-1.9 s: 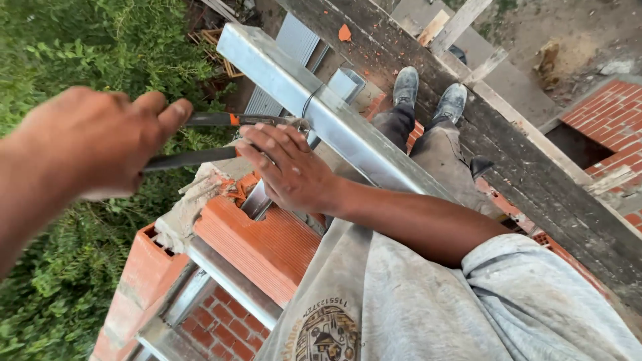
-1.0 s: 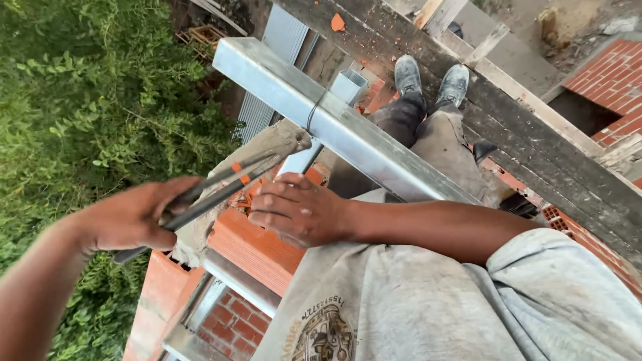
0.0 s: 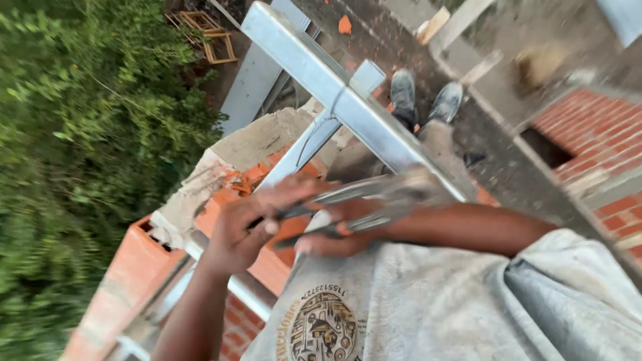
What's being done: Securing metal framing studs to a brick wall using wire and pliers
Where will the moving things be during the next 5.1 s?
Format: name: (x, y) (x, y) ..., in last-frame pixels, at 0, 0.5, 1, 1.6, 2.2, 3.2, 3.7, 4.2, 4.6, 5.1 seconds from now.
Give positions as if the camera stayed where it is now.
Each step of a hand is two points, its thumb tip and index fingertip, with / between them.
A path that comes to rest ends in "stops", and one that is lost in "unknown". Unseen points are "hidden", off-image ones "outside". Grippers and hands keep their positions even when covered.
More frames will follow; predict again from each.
long pincer pliers with black and orange handles: (336, 213) (424, 49) (430, 33) (411, 43) (400, 55) (407, 52) (415, 52) (409, 53) (414, 47) (418, 43)
thin dark tie wire: (331, 110) (332, 113) (332, 119) (333, 118) (330, 124) (344, 109) (338, 120) (338, 121) (333, 129) (331, 126)
left hand: (273, 223)/(277, 204) (340, 126)/(335, 120) (341, 132)/(338, 132) (331, 135)/(334, 134) (339, 143)/(341, 152) (353, 138)/(352, 137) (344, 143)/(340, 145) (346, 142)/(345, 137) (339, 162)/(345, 158) (336, 148)/(337, 145)
right hand: (280, 258)/(263, 209) (408, 66)/(392, 42) (430, 37)/(408, 27) (408, 49)/(384, 44) (402, 53)/(379, 46) (403, 52)/(383, 43) (409, 48)/(396, 40) (402, 51)/(388, 45) (405, 47)/(391, 39) (413, 40)/(399, 31)

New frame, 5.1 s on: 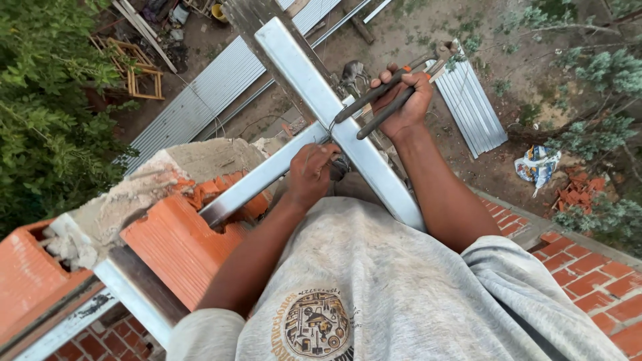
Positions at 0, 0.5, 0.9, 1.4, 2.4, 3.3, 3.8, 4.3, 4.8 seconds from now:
long pincer pliers with black and orange handles: (407, 79) (406, 80) (408, 79) (411, 73) (417, 66) (414, 74) (403, 70) (404, 76) (393, 68)
left hand: (322, 158)/(332, 150) (328, 146)/(326, 136) (328, 135)/(311, 130) (330, 155)/(325, 117) (319, 137)/(318, 130) (327, 151)/(330, 151) (334, 145)/(336, 146) (326, 136)/(330, 142) (329, 134)/(329, 139)
right hand: (405, 75)/(392, 68) (403, 79)/(390, 70) (401, 77)/(388, 69) (401, 72)/(390, 64) (404, 69)/(392, 60) (404, 75)/(393, 66) (398, 76)/(380, 68) (396, 79)/(382, 72) (384, 85)/(366, 79)

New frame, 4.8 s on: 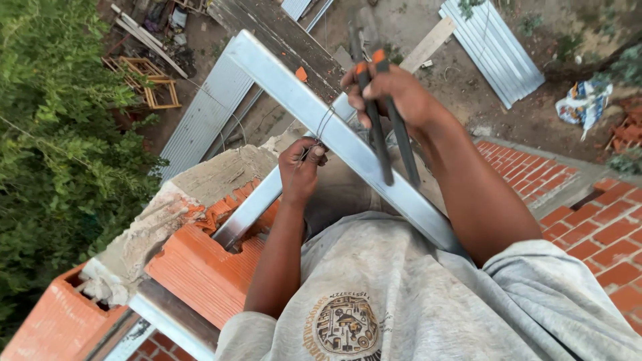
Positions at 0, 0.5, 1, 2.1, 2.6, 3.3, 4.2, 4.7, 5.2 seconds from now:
long pincer pliers with black and orange handles: (373, 70) (345, 132) (340, 162) (312, 189) (309, 187) (322, 192) (322, 192) (318, 193) (317, 195)
left hand: (321, 147)/(324, 149) (325, 143)/(322, 145) (323, 146)/(323, 142) (318, 143)/(318, 143) (325, 148)/(308, 143) (321, 145)/(295, 145) (315, 144)/(308, 141) (311, 136)/(314, 145) (310, 139)/(309, 148)
right hand: (365, 92)/(346, 86) (357, 144)/(336, 125) (346, 180)/(325, 156) (301, 194)/(298, 178) (302, 195)/(295, 172) (316, 207)/(315, 179) (315, 189)/(315, 182) (306, 192)/(309, 181) (306, 189)/(306, 181)

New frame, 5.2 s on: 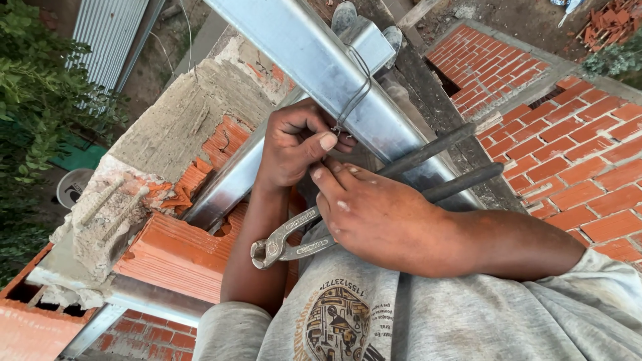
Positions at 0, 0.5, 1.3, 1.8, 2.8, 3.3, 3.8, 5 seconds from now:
long pincer pliers with black and orange handles: (346, 215) (352, 217) (360, 221) (362, 223) (361, 225) (364, 248) (373, 272) (372, 249)
thin dark tie wire: (340, 120) (338, 119) (336, 113) (342, 117) (328, 111) (336, 115) (334, 110) (343, 116)
left hand: (336, 136)/(329, 141) (334, 135)/(316, 125) (332, 131)/(326, 123) (327, 137)/(331, 140) (316, 125)/(317, 123) (325, 128)/(323, 122) (324, 121)/(324, 107) (337, 132)/(331, 136)
right hand: (331, 208)/(328, 190) (346, 215)/(347, 206) (365, 226)/(365, 211) (363, 228)/(367, 213) (364, 222)/(368, 217) (377, 255)/(381, 246) (368, 276)/(381, 269) (371, 251)/(375, 249)

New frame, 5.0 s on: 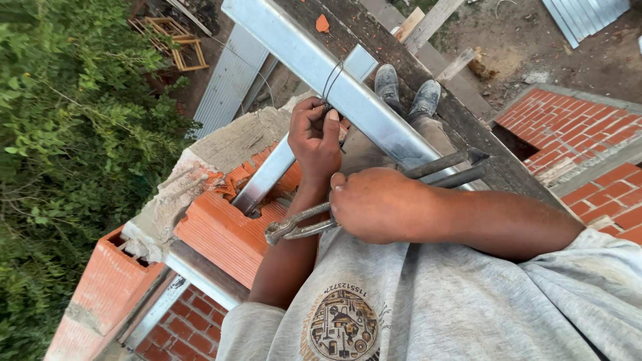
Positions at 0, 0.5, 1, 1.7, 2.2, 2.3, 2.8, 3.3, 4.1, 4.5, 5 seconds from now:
long pincer pliers with black and orange handles: (354, 207) (354, 215) (356, 212) (292, 177) (279, 171) (278, 169) (274, 168) stops
left hand: (328, 112)/(324, 117) (312, 109)/(322, 119) (308, 108)/(310, 102) (249, 235)/(237, 213) (205, 207)/(202, 184) (202, 204)/(200, 182) (195, 191)/(194, 171) (194, 184)/(196, 163) (207, 203)/(206, 182) (209, 207)/(208, 184) (216, 213)/(213, 190)
right hand: (353, 208)/(358, 209) (353, 215)/(361, 220) (357, 216)/(367, 220) (297, 204)/(276, 174) (280, 195)/(266, 191) (279, 195)/(265, 192) (277, 197)/(265, 196) (274, 195)/(263, 193) (275, 186)/(262, 177) (274, 173)/(261, 158) (272, 158)/(258, 144)

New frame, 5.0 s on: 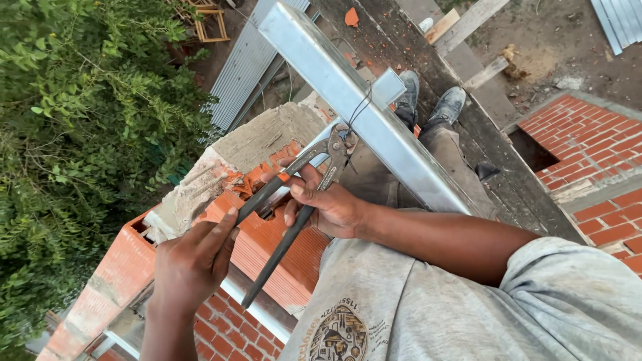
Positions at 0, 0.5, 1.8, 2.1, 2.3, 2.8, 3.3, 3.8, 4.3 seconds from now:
long pincer pliers with black and orange handles: (296, 191) (295, 188) (301, 189) (306, 191) (302, 196) (281, 168) (288, 138) (267, 177) (305, 201)
thin dark tie wire: (351, 120) (353, 119) (350, 121) (354, 120) (361, 123) (375, 122) (386, 120) (374, 121) (358, 121)
left hand: (234, 233)/(233, 211) (233, 235)/(231, 209) (261, 277)/(289, 240) (259, 277)/(294, 248) (283, 288)/(237, 219) (189, 212)/(202, 153) (152, 160)/(211, 89) (190, 251)/(220, 204) (269, 282)/(308, 261)
right hand: (292, 188)/(280, 170) (293, 189)/(302, 189) (290, 204)/(269, 202) (284, 195)/(282, 202) (284, 186)/(278, 193) (286, 165)/(255, 144) (313, 131)/(287, 105) (273, 191)/(259, 171) (293, 206)/(288, 205)

